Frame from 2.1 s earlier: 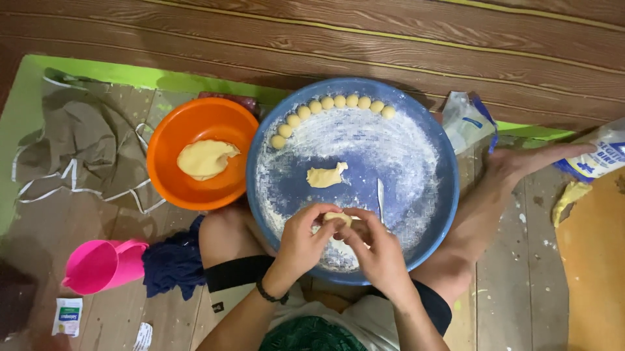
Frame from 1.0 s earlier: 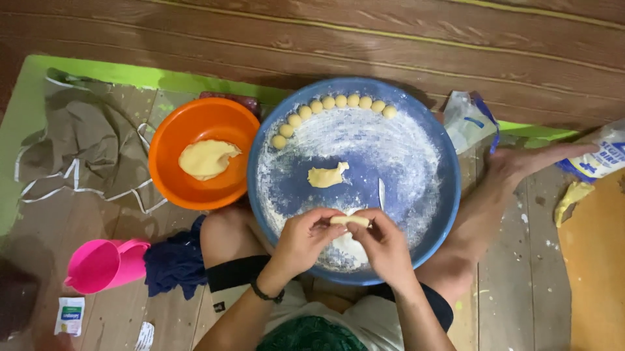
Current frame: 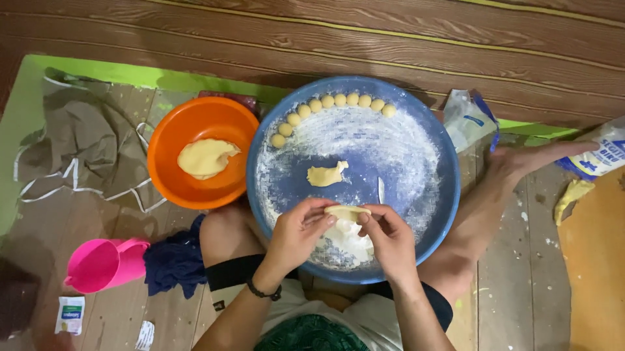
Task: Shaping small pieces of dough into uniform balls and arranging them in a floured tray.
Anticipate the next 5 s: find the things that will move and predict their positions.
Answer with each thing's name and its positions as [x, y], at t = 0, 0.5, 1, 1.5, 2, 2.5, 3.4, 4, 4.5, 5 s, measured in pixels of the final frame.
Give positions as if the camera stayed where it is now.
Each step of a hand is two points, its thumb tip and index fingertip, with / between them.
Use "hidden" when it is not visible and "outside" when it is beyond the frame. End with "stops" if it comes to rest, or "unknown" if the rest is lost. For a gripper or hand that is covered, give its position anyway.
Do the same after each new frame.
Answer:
small dough ball: [347, 211] [356, 208] [347, 218] [344, 217] [303, 211] hidden hidden hidden hidden hidden
left hand: [336, 221]/[333, 203] [338, 236]/[348, 212] [343, 228]/[344, 214] [338, 224]/[341, 210] [300, 177]/[310, 169] [312, 201]/[347, 184] [321, 229]/[332, 192] [345, 224]/[362, 203] [337, 242]/[352, 226] [317, 246]/[316, 210]
right hand: [362, 217]/[360, 210] [351, 219]/[358, 205] [353, 228]/[350, 214] [354, 228]/[352, 215] [330, 242]/[325, 220] [313, 219]/[320, 167] [292, 259]/[289, 223] [318, 243]/[336, 184] [323, 239]/[331, 189] [331, 223]/[370, 194]

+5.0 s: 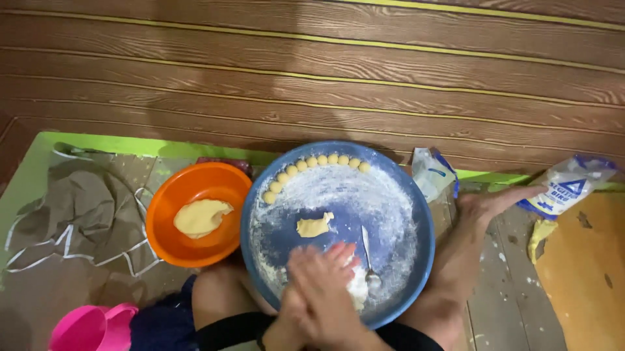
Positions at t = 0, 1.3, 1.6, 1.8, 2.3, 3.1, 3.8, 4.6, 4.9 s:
small dough ball: hidden hidden hidden hidden hidden [339, 262] [319, 271] hidden hidden
left hand: [304, 299]/[302, 263] [328, 292]/[360, 297] [316, 295]/[345, 291] [323, 310]/[326, 286] [324, 281]/[337, 266] [332, 259]/[350, 256] [316, 250]/[334, 256] [320, 280]/[342, 278] [312, 281]/[323, 278]
right hand: [317, 275]/[351, 245] [306, 302]/[314, 260] [317, 294]/[322, 250] [320, 291]/[319, 248] [312, 289]/[317, 247] [366, 254]/[356, 233] [334, 285]/[331, 266] [318, 285]/[315, 248] [319, 288]/[320, 250]

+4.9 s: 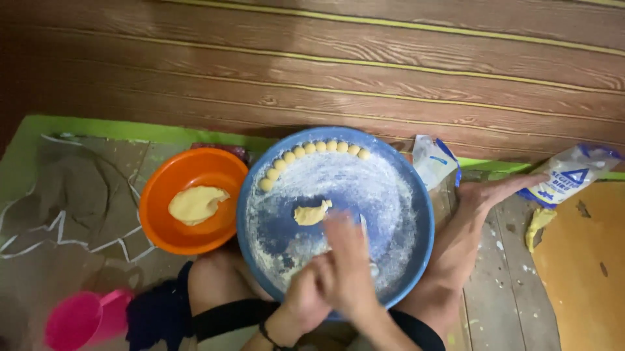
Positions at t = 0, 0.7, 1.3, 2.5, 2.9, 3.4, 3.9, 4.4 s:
left hand: [309, 260]/[319, 258] [311, 267]/[346, 249] [315, 271]/[338, 256] [327, 271]/[346, 258] [309, 251]/[357, 254] [298, 266]/[344, 238] [308, 281]/[321, 254] [317, 268]/[353, 264]
right hand: [316, 268]/[316, 230] [321, 254]/[334, 209] [315, 267]/[329, 218] [324, 252]/[331, 214] [300, 284]/[306, 245] [311, 267]/[320, 227] [311, 272]/[320, 230] [299, 288]/[304, 245]

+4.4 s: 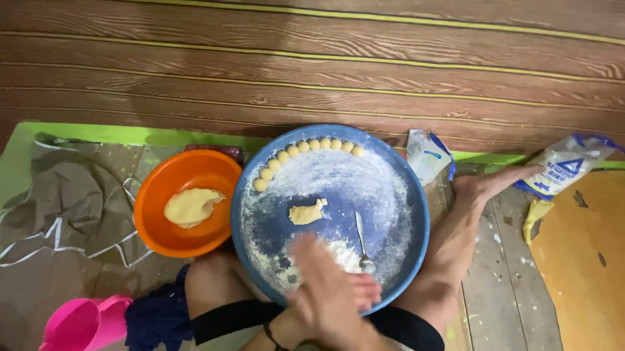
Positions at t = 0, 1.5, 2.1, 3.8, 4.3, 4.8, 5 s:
small dough ball: hidden hidden hidden hidden [343, 259] [328, 247] [322, 247]
left hand: [313, 268]/[350, 262] [323, 266]/[341, 248] [331, 257]/[351, 246] [316, 251]/[345, 241] [339, 262]/[351, 245] [331, 259]/[331, 236] [310, 238]/[328, 237]
right hand: [294, 288]/[299, 246] [293, 283]/[293, 245] [289, 283]/[296, 240] [309, 282]/[309, 245] [355, 248]/[352, 226] [341, 262]/[339, 245] [340, 267]/[338, 247]

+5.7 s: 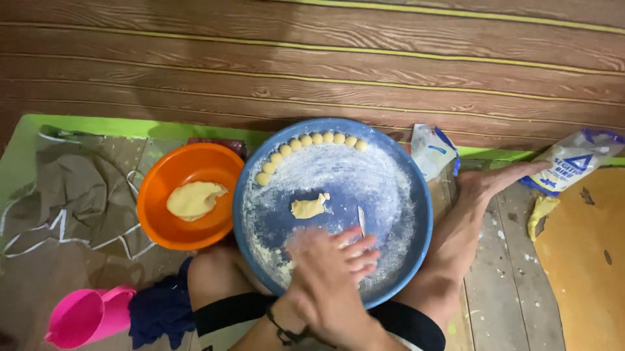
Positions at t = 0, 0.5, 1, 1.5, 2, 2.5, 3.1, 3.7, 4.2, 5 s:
small dough ball: hidden hidden [336, 235] [342, 236] [388, 153] [380, 141] stops
oblong lump of dough: [308, 208] [308, 208] [308, 208] [308, 208] [308, 208] [308, 208] [308, 208] [308, 208] [322, 202] [322, 198]
left hand: [322, 238]/[358, 229] [323, 242]/[369, 252] [327, 225]/[345, 221] [341, 225]/[353, 216] [339, 235]/[347, 241] [332, 243]/[343, 242] [325, 242]/[337, 244] [305, 240]/[317, 242] [319, 207]/[317, 189] [326, 203]/[322, 193]
right hand: [297, 284]/[293, 239] [312, 261]/[322, 221] [369, 238]/[365, 220] [338, 248]/[340, 221] [385, 161]/[390, 148] [382, 147]/[382, 137] [379, 148]/[383, 138] [386, 174]/[391, 156] [348, 216]/[344, 196] [365, 233]/[377, 229]

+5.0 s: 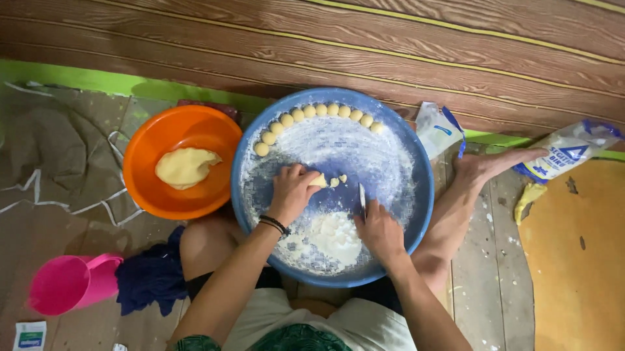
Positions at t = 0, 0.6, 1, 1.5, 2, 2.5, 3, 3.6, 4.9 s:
metal spoon: [362, 199] [363, 193] [327, 189] [321, 190] [321, 191] [324, 196] [374, 196] [377, 205] [377, 205]
thick slice of dough: hidden hidden hidden [326, 182] [326, 182] [326, 182] [326, 182] hidden [339, 209]
tiny dough scrap: [334, 182] [334, 182] [334, 182] [334, 182] [334, 182] [334, 182] [334, 182] hidden [357, 221]
left hand: [320, 187]/[316, 177] [319, 188]/[312, 178] [320, 185]/[312, 180] [319, 187]/[310, 181] [318, 182]/[310, 180] [317, 190]/[311, 180] [322, 192]/[325, 177] [314, 188]/[318, 191] [337, 212]/[339, 197]
right hand: [356, 219]/[369, 215] [368, 210]/[367, 197] [334, 218]/[327, 192] [329, 215]/[323, 188] [333, 224]/[327, 197] [337, 234]/[330, 206] [377, 231]/[372, 200] [331, 190]/[330, 178] [356, 225]/[357, 213]

